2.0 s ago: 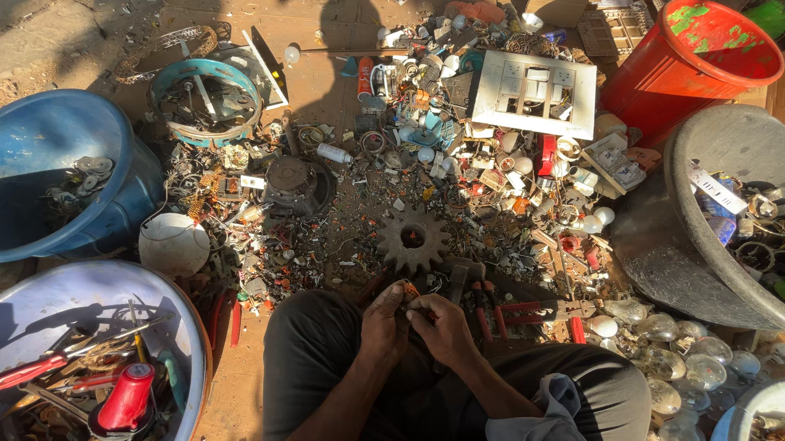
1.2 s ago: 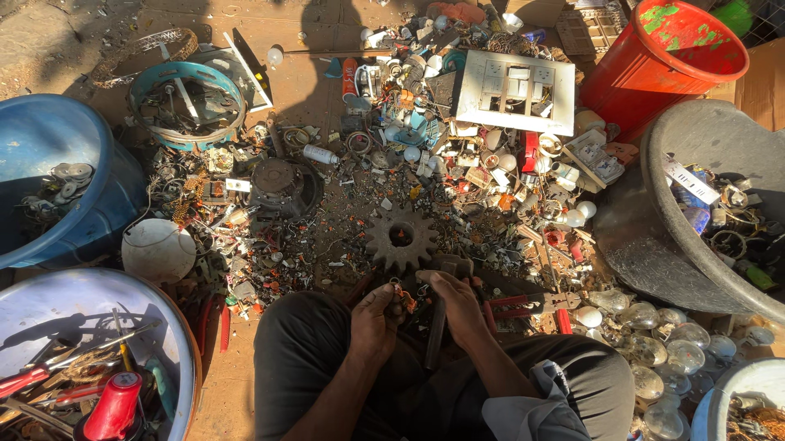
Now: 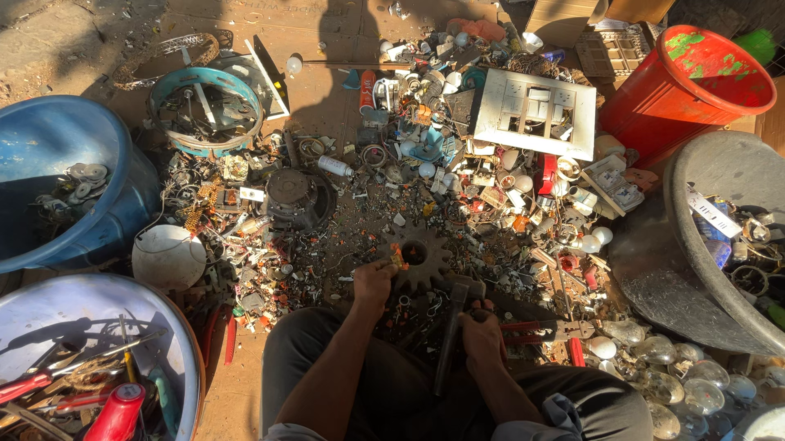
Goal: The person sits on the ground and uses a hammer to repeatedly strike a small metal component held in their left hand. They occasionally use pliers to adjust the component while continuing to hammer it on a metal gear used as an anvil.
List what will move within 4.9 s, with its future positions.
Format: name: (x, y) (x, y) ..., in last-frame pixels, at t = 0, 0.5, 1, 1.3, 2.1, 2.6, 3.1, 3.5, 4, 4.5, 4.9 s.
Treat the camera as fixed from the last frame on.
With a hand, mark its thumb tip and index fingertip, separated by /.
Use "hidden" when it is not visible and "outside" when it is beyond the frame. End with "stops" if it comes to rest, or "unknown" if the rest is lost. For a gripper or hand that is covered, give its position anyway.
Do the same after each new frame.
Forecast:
steel hammer: (453, 321) (465, 305) (448, 283) (425, 295) (462, 271) (439, 278) (446, 268) (439, 272) (422, 270) (446, 291) (460, 289)
small orange and metal component: (397, 258) (399, 262) (397, 259) (394, 256) (401, 265) (402, 270) (403, 272) (403, 272) (395, 270) (425, 287) (441, 313)
left hand: (395, 264)/(394, 262) (393, 270)/(391, 271) (391, 267)/(391, 270) (390, 269)/(392, 272) (396, 270)/(391, 278) (383, 293)/(393, 275) (382, 292)/(392, 279) (391, 284)/(397, 274) (392, 275)/(389, 281) (418, 293)/(416, 295) (439, 324)/(437, 302)
right hand: (459, 311)/(477, 310) (449, 311)/(452, 316) (437, 304)/(444, 292) (425, 314)/(436, 317) (449, 291)/(453, 291) (429, 298)/(432, 294) (434, 289)/(436, 288) (430, 291)/(441, 295) (420, 292)/(434, 306) (448, 289)/(459, 276) (455, 308)/(449, 317)

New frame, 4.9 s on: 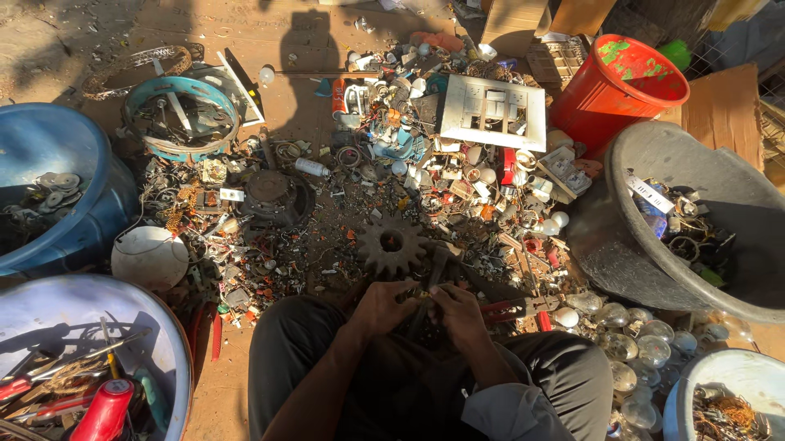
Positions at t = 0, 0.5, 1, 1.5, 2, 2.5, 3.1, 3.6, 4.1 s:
small orange and metal component: (421, 293) (440, 301) (432, 298) (430, 292) (591, 213) hidden hidden hidden hidden
left hand: (419, 301)/(416, 282) (429, 314)/(432, 300) (423, 302)/(425, 305) (422, 303)/(421, 294) (384, 270)/(402, 267) (398, 284)/(413, 268) (389, 264)/(413, 267) (389, 264)/(415, 272) (409, 278)/(415, 282)
right hand: (433, 288)/(428, 297) (461, 285)/(454, 293) (453, 292)/(445, 291) (445, 292)/(436, 287) (580, 236)/(568, 227) (413, 292)/(413, 279) (413, 296)/(409, 288) (408, 300)/(408, 291) (418, 287)/(415, 284)

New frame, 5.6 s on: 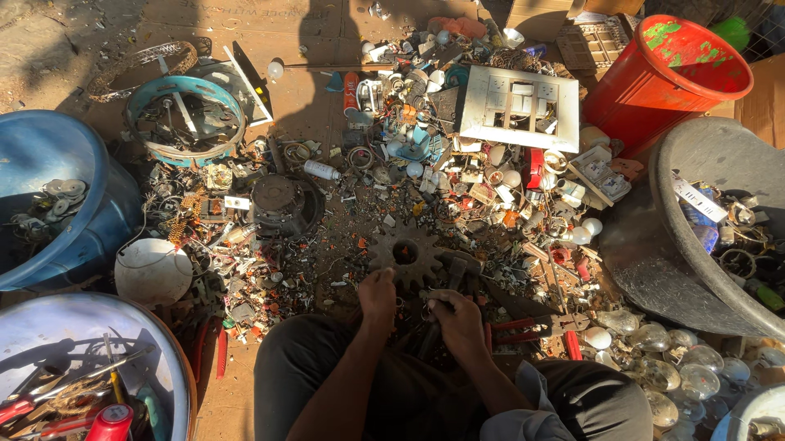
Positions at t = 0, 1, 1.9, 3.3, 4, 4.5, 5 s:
steel hammer: (454, 283) (454, 293) (426, 282) (420, 281) (451, 277) (452, 279) (441, 287)
small dark metal piece: (395, 281) (383, 274) (344, 230) (349, 234) (401, 264) (393, 266) (397, 273)
left hand: (391, 268)/(393, 281) (377, 261)/(378, 259) (327, 228)/(343, 228) (340, 231)/(350, 235) (409, 269)/(402, 271) (394, 263)/(397, 267) (398, 271)/(396, 271)
right hand: (432, 302)/(429, 297) (454, 279)/(452, 278) (423, 299)/(433, 272) (420, 300)/(428, 283) (444, 278)/(442, 275) (445, 278)/(444, 273) (432, 288)/(433, 286)

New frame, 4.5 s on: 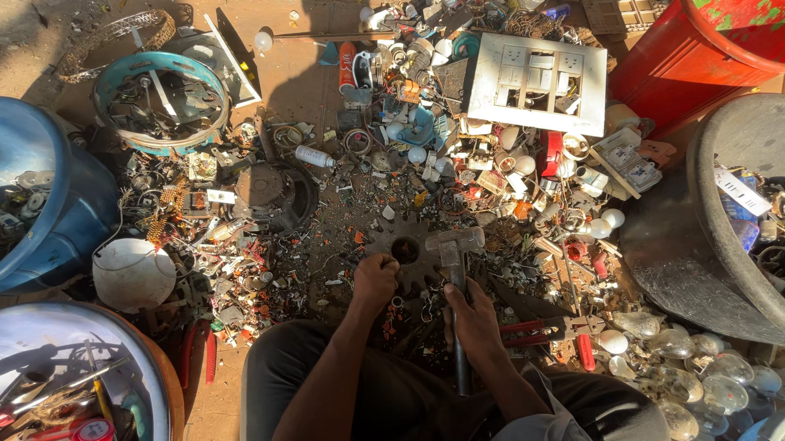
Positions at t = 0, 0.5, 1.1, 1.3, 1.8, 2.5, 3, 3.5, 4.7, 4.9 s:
steel hammer: (456, 285) (444, 293) (421, 288) (420, 287) (424, 284) (417, 286) (413, 285) (431, 282) (445, 293) (439, 292)
small dark metal piece: (394, 263) (398, 272) (389, 272) (388, 273) (393, 268) (391, 267) (388, 267) (394, 265) (370, 261) (385, 271)
left hand: (395, 261)/(398, 265) (399, 270)/(397, 269) (392, 270)/(392, 270) (392, 273)/(392, 271) (396, 271)/(392, 272) (396, 275)/(390, 275) (394, 275)/(390, 272) (395, 270)/(394, 268) (377, 257)/(381, 260) (384, 275)/(385, 272)
right hand: (448, 287)/(448, 278) (433, 297)/(436, 290) (421, 313)/(434, 290) (421, 313)/(434, 288) (423, 308)/(433, 287) (422, 313)/(437, 287) (418, 312)/(430, 288) (424, 300)/(436, 278) (435, 292)/(434, 291) (432, 306)/(443, 288)

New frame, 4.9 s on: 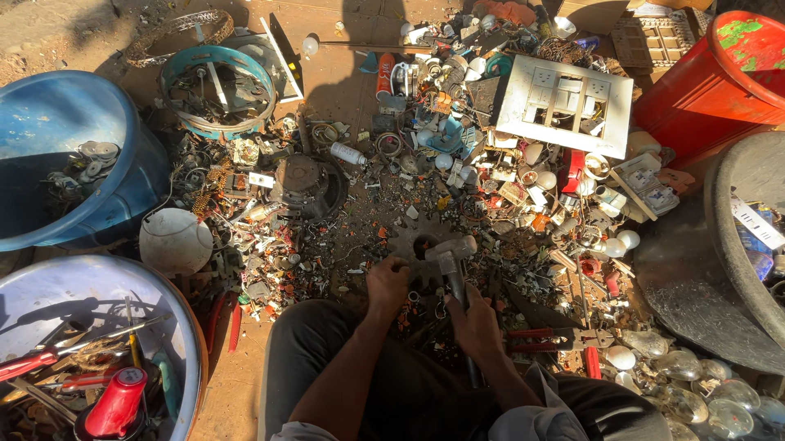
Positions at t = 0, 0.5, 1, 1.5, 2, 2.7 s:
steel hammer: (457, 288) (444, 278) (443, 279) (444, 279) (457, 284) (463, 293)
small dark metal piece: (406, 266) (411, 271) (411, 265) (411, 265) (389, 259) (414, 261)
left hand: (404, 270)/(405, 267) (414, 272)/(413, 268) (416, 270)/(414, 267) (416, 269)/(413, 266) (394, 253)/(395, 259) (418, 258)/(412, 275)

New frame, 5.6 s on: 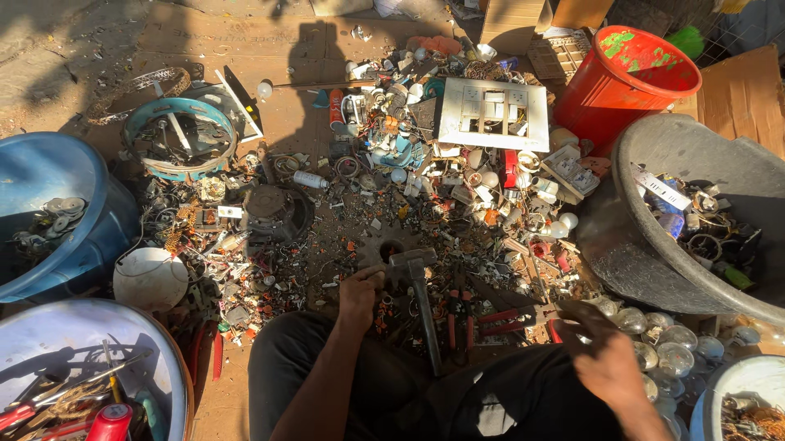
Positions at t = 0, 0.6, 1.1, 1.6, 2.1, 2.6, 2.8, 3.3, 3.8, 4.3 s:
steel hammer: (423, 298) (424, 292) (423, 292) (428, 290) (418, 276) (414, 280) (403, 284) (406, 281) (423, 280) (422, 276)
small dark metal piece: (380, 272) (378, 268) (380, 270) (379, 276) (377, 273) (351, 262) stops
left hand: (377, 272)/(379, 266) (374, 276)/(379, 266) (378, 272)/(378, 267) (381, 272)/(378, 270) (375, 271)/(374, 268) (339, 262)/(351, 259) stops
right hand: (568, 331)/(563, 309) (421, 284)/(414, 296) (418, 285)/(411, 291) (422, 282)/(417, 286) (413, 291)/(420, 281) (405, 289)/(414, 268) (404, 296)/(414, 281) (406, 293)/(415, 276) (409, 288)/(419, 270) (407, 287)/(420, 265)

